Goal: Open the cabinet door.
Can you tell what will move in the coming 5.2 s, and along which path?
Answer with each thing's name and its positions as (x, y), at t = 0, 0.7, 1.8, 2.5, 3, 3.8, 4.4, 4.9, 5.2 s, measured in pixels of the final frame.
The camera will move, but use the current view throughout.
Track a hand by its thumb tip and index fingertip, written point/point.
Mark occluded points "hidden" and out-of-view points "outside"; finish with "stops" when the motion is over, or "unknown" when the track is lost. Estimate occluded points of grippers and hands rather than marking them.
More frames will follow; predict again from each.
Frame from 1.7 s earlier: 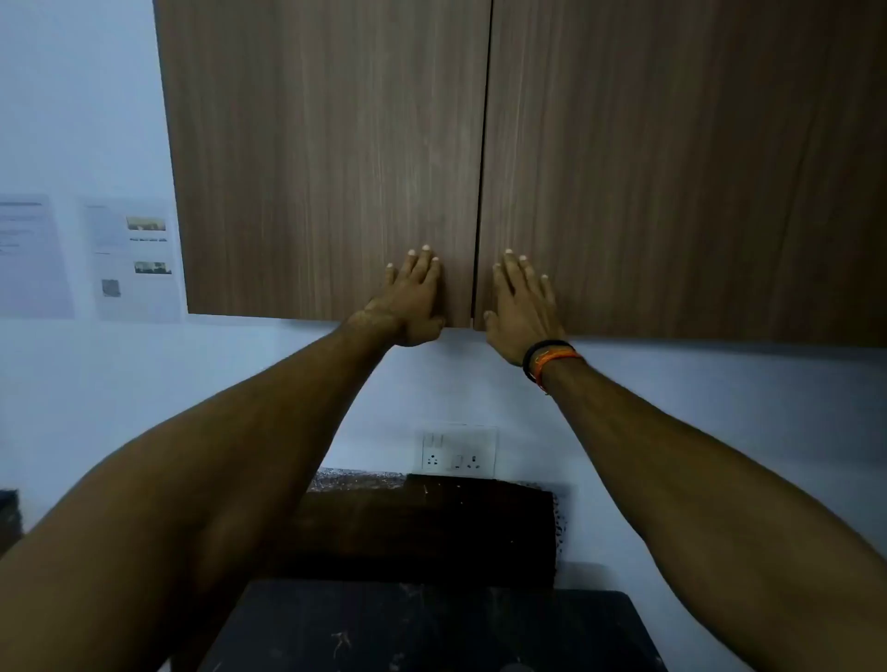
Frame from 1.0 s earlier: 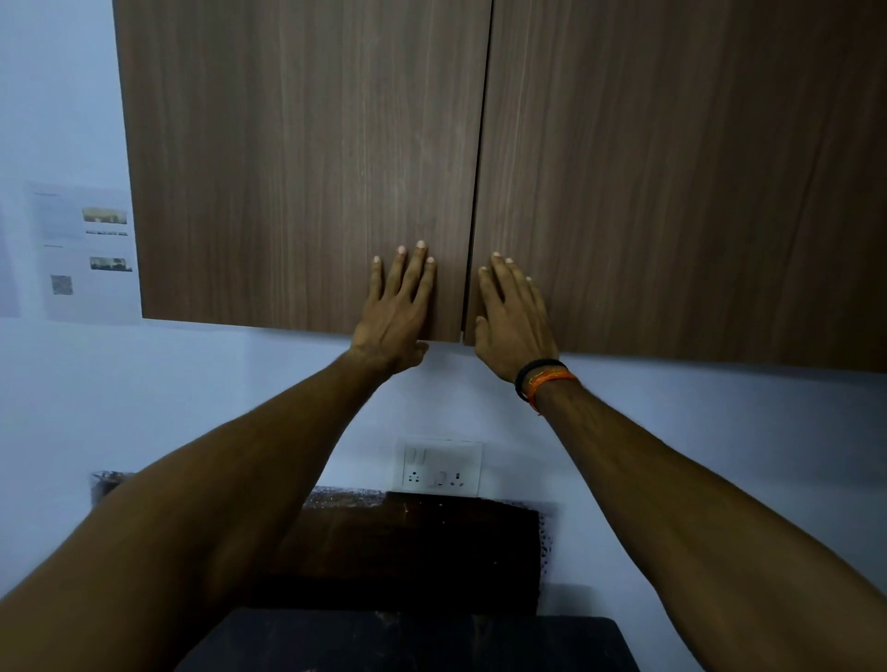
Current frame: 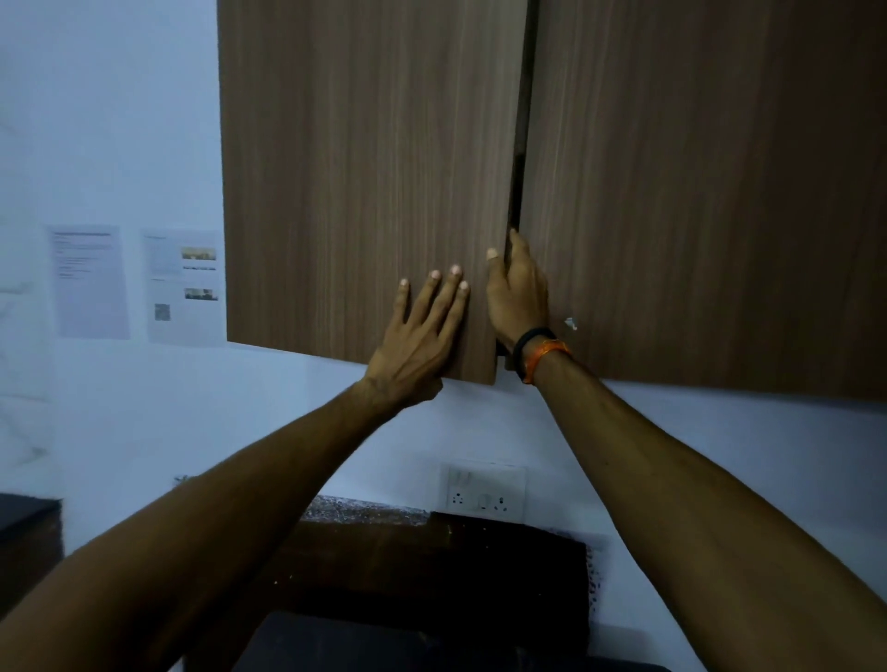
wooden cabinet door (left-hinged): (369, 183) (319, 140) (24, 78) outside outside (221, 222) stops
wooden cabinet door (right-hinged): (693, 194) (693, 194) (693, 194) (693, 194) (693, 194) (693, 194) (693, 194) (672, 215) (692, 206)
left hand: (436, 382)/(454, 284) (422, 384)/(370, 269) outside outside outside (387, 389)/(395, 328) (509, 364)/(498, 304) (528, 354)/(517, 307) (556, 345)/(541, 330)
right hand: (495, 251)/(511, 228) (408, 215)/(421, 213) outside outside (79, 313)/(63, 228) (472, 321)/(474, 272) (570, 332)/(571, 278) (567, 334)/(573, 282) (559, 284)/(591, 232)

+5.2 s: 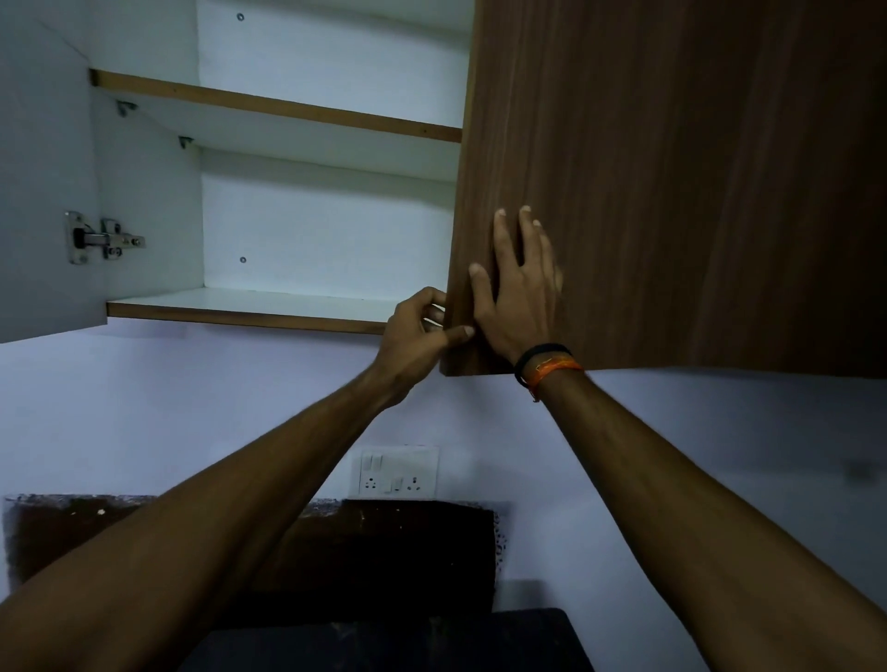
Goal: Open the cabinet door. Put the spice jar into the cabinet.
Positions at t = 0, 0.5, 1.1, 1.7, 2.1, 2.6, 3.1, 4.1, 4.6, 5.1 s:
wooden cabinet door (right-hinged): (610, 186) (683, 177) (869, 195) outside outside outside outside (670, 357) hidden hidden
left hand: (472, 325)/(456, 310) (568, 359)/(548, 336) (877, 488)/(793, 343) outside outside outside outside (375, 578)/(376, 541) outside outside
right hand: (475, 264)/(505, 212) (544, 247)/(625, 162) (872, 257)/outside outside outside outside outside (413, 583)/(414, 549) outside outside

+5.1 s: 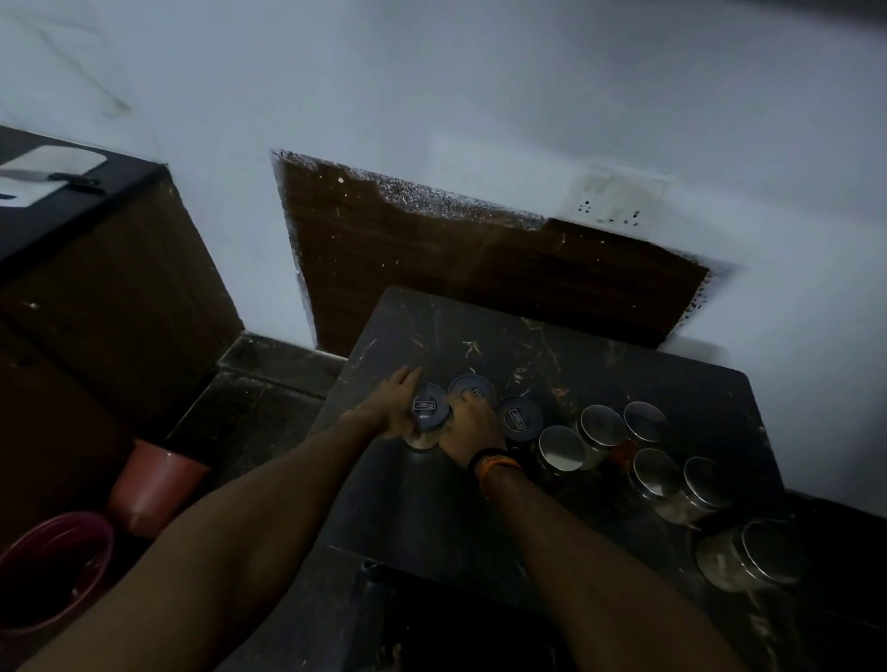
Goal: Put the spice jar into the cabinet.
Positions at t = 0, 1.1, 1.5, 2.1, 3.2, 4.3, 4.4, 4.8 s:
grey-lidded coriander powder jar: (425, 414) (416, 406) (444, 368) (557, 313) (637, 158) outside outside outside
left hand: (420, 436)/(415, 365) (400, 431)/(408, 383) (433, 370)/(431, 340) (571, 338)/(534, 291) (629, 198)/(604, 132) outside outside outside
right hand: (439, 423)/(446, 408) (397, 422)/(434, 379) (453, 366)/(467, 330) (574, 286)/(582, 258) (706, 97)/(670, 83) outside outside outside

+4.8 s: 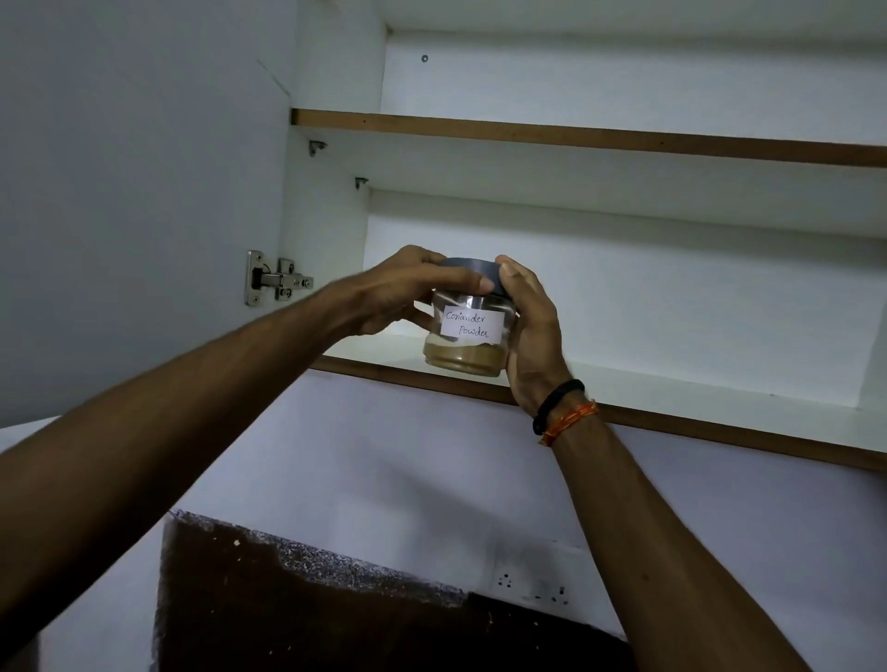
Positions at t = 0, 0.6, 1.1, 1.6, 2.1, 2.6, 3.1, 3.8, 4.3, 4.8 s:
grey-lidded coriander powder jar: (470, 319) (420, 309) (411, 316) (403, 311) (399, 311) stops
left hand: (484, 282)/(479, 283) (430, 286)/(417, 276) (416, 302)/(416, 274) (406, 300)/(409, 289) (395, 299)/(400, 289) (395, 297)/(397, 285) (404, 319)/(394, 281) (429, 531)/(429, 474) outside outside
right hand: (504, 271)/(494, 261) (477, 341)/(485, 365) (476, 342)/(485, 366) (477, 354)/(486, 372) (476, 359)/(485, 373) (477, 358)/(487, 373) (481, 343)/(489, 369) (457, 507)/(456, 449) outside outside

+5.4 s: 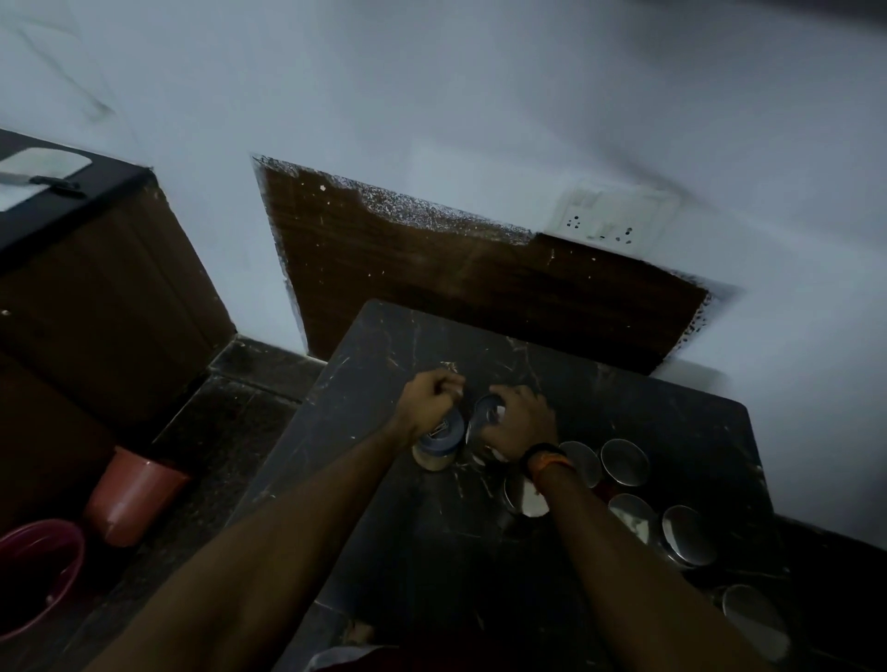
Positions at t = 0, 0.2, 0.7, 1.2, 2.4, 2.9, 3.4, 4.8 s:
grey-lidded black pepper jar: (486, 428) (497, 391) (510, 347) (538, 303) outside outside outside outside
left hand: (452, 393)/(461, 384) (456, 375)/(466, 370) (478, 342)/(506, 349) (512, 322)/(509, 294) outside outside outside outside
right hand: (480, 429)/(492, 388) (494, 389)/(500, 350) (527, 338)/(517, 301) (547, 269)/(550, 252) outside outside outside outside

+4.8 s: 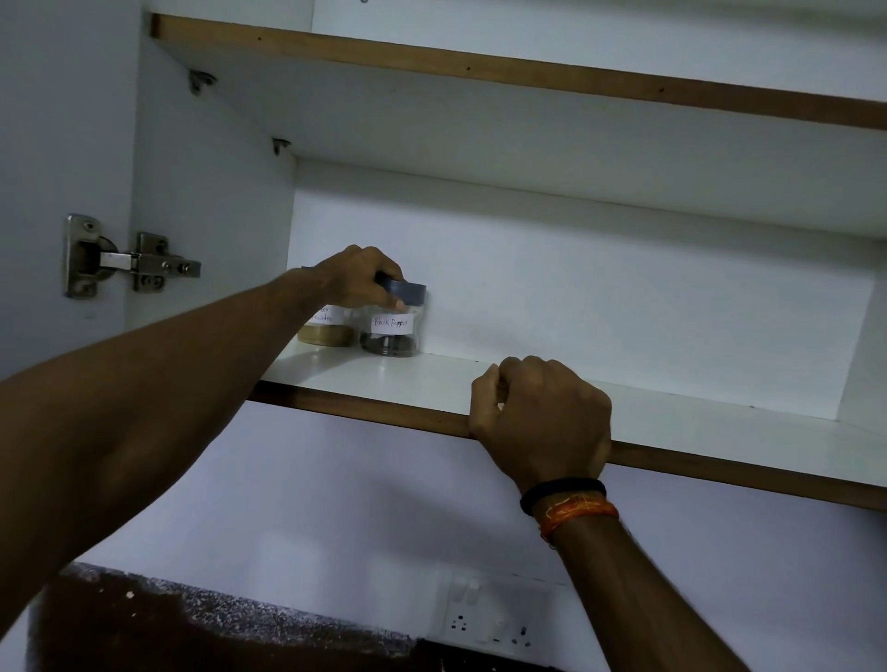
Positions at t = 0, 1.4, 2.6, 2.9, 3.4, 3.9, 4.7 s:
left hand: (400, 302)/(400, 293) (361, 461)/(374, 402) outside outside outside outside outside
right hand: (499, 369)/(507, 403) (447, 473)/(466, 413) outside outside outside outside outside

